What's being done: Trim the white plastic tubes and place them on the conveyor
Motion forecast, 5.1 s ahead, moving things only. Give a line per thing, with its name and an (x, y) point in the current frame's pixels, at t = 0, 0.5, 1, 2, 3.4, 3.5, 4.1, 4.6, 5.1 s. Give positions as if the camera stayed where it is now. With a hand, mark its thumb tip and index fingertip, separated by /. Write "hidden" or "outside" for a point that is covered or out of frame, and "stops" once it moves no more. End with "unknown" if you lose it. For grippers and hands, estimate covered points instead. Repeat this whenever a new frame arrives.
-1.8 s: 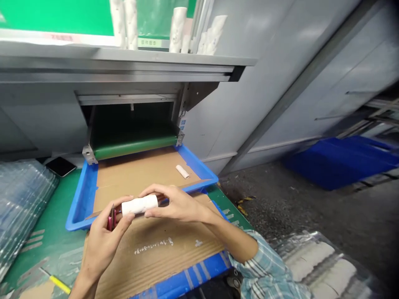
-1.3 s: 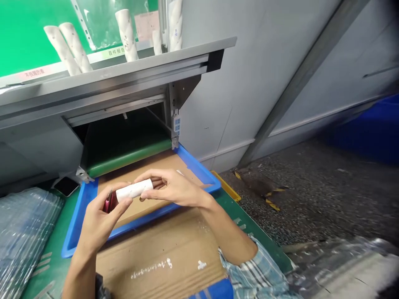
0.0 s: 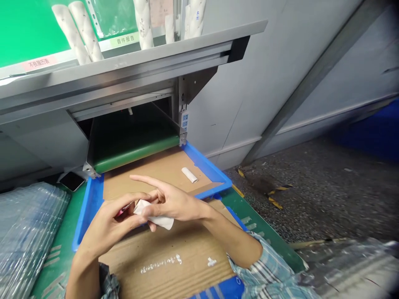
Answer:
white plastic tube: (154, 214) (136, 193) (134, 194) stops
pink-handled cutting pliers: (123, 213) (105, 209) stops
left hand: (147, 214)/(147, 201) (128, 201)/(126, 189) (128, 201)/(127, 190) (129, 204)/(129, 192) (128, 201)/(127, 185) stops
right hand: (143, 211)/(129, 176) (142, 200)/(137, 184) (140, 201)/(136, 185) (141, 202)/(135, 186) (141, 200)/(136, 175) (140, 199)/(135, 177) (140, 198)/(135, 180) (142, 201)/(133, 179) (141, 201)/(137, 170)

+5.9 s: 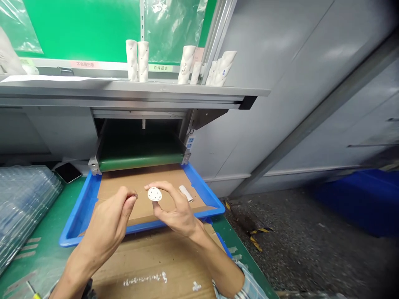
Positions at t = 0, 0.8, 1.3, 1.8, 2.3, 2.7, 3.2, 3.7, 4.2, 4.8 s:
white plastic tube: (155, 194) (152, 201) (152, 198) (152, 199) (150, 201) stops
pink-handled cutting pliers: (134, 197) (133, 205) (133, 197) (142, 200) (140, 201) (139, 203) (139, 203) (133, 199) (139, 201) (139, 201)
left hand: (131, 197)/(133, 203) (144, 208)/(136, 208) (133, 202)/(141, 186) (137, 209)/(147, 189) (136, 209)/(146, 193) (133, 209)/(144, 194) (133, 209)/(144, 195) (129, 204)/(134, 199) (135, 208)/(143, 190) (132, 208)/(143, 194)
right hand: (155, 199)/(149, 188) (152, 207)/(142, 193) (152, 203)/(148, 189) (153, 201)/(150, 190) (153, 201)/(148, 192) stops

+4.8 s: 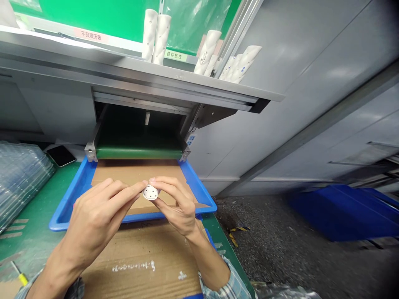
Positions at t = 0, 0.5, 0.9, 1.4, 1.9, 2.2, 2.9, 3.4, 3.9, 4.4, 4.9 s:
white plastic tube: (150, 193) (151, 192) (151, 191) (157, 193) (151, 199) (149, 203) (150, 202) (150, 200) (150, 201) (151, 199) (154, 203)
pink-handled cutting pliers: (140, 193) (140, 192) (144, 197) (138, 198) (133, 198) (135, 201) (135, 201) (137, 201) (136, 202) (139, 202) (141, 203)
left hand: (132, 198)/(145, 185) (136, 199)/(139, 190) (140, 204)/(143, 197) (139, 212)/(155, 191) (147, 209)/(132, 200) (148, 210)/(131, 204) (144, 208)/(133, 203) (144, 207)/(137, 203) (144, 209)/(135, 203) (147, 208)/(137, 205) (151, 211)/(139, 205)
right hand: (152, 194)/(150, 183) (153, 193)/(150, 183) (156, 189)/(152, 185) (155, 195)/(158, 182) (153, 202)/(147, 189) (151, 208)/(145, 193) (152, 206)/(146, 192) (152, 207)/(150, 192) (153, 210)/(149, 190) (151, 206)/(154, 193) (152, 204)/(161, 200)

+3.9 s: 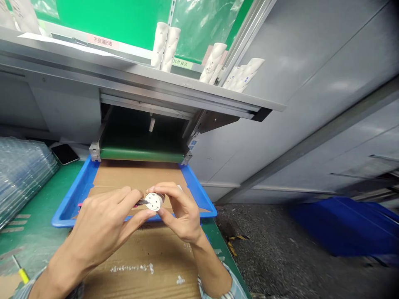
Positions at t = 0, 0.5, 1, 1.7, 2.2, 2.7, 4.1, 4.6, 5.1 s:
white plastic tube: (154, 201) (155, 200) (158, 203) (160, 203) (160, 203) (160, 197) (160, 189) (165, 186) (158, 198)
pink-handled cutting pliers: (140, 202) (143, 202) (145, 203) (148, 205) (148, 206) (140, 206) (129, 202) (128, 189) (141, 198)
left hand: (148, 208)/(139, 203) (151, 208)/(140, 204) (155, 211)/(143, 204) (156, 208)/(141, 212) (156, 209)/(141, 214) (153, 209)/(146, 191) (152, 201)/(140, 197) (147, 199)/(137, 185) (156, 205)/(135, 207)
right hand: (156, 210)/(154, 190) (155, 206)/(159, 194) (155, 205)/(166, 200) (159, 203)/(168, 203) (159, 203)/(169, 202) (155, 201)/(168, 191) (169, 191)/(167, 175) (159, 191)/(165, 179) (150, 200)/(154, 188)

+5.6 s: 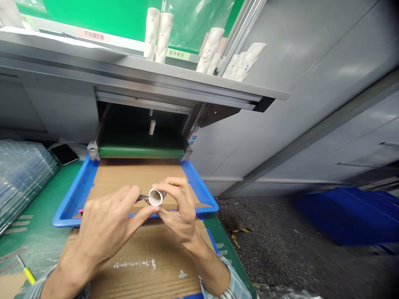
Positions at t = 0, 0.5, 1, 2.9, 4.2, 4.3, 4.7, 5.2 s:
white plastic tube: (156, 197) (158, 191) (139, 203) (160, 285) (157, 231) (156, 232) (157, 234) (155, 235)
pink-handled cutting pliers: (140, 198) (135, 202) (111, 215) hidden (130, 245) (128, 246) (129, 248) (130, 249)
left hand: (153, 204)/(133, 207) (152, 204)/(137, 199) (141, 209)/(139, 196) unknown
right hand: (149, 199)/(152, 186) (156, 193)/(162, 178) (146, 191)/(139, 204) (152, 273)/(146, 273) (164, 245)/(162, 223) (165, 246)/(162, 222) (171, 241)/(160, 222) (169, 240)/(160, 226)

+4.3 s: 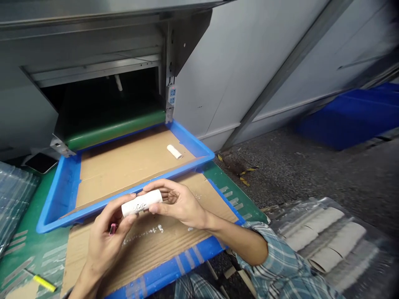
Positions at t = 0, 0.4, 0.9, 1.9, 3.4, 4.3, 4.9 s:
white plastic tube: (142, 203) (141, 204) (140, 206) (141, 205) (146, 210) (142, 211) (148, 213)
pink-handled cutting pliers: (113, 228) (113, 230) (115, 230) (112, 228) (134, 215) (131, 215) (137, 217)
left hand: (133, 211)/(133, 200) (133, 213)/(135, 201) (135, 215)/(136, 201) (131, 213)/(131, 200) (144, 216)/(131, 222) (138, 218)/(131, 223) (143, 221)/(137, 223)
right hand: (149, 213)/(145, 191) (155, 205)/(141, 192) (155, 206)/(142, 196) (149, 216)/(142, 195) (151, 217)/(135, 198) (151, 214)/(136, 203) (152, 211)/(146, 204)

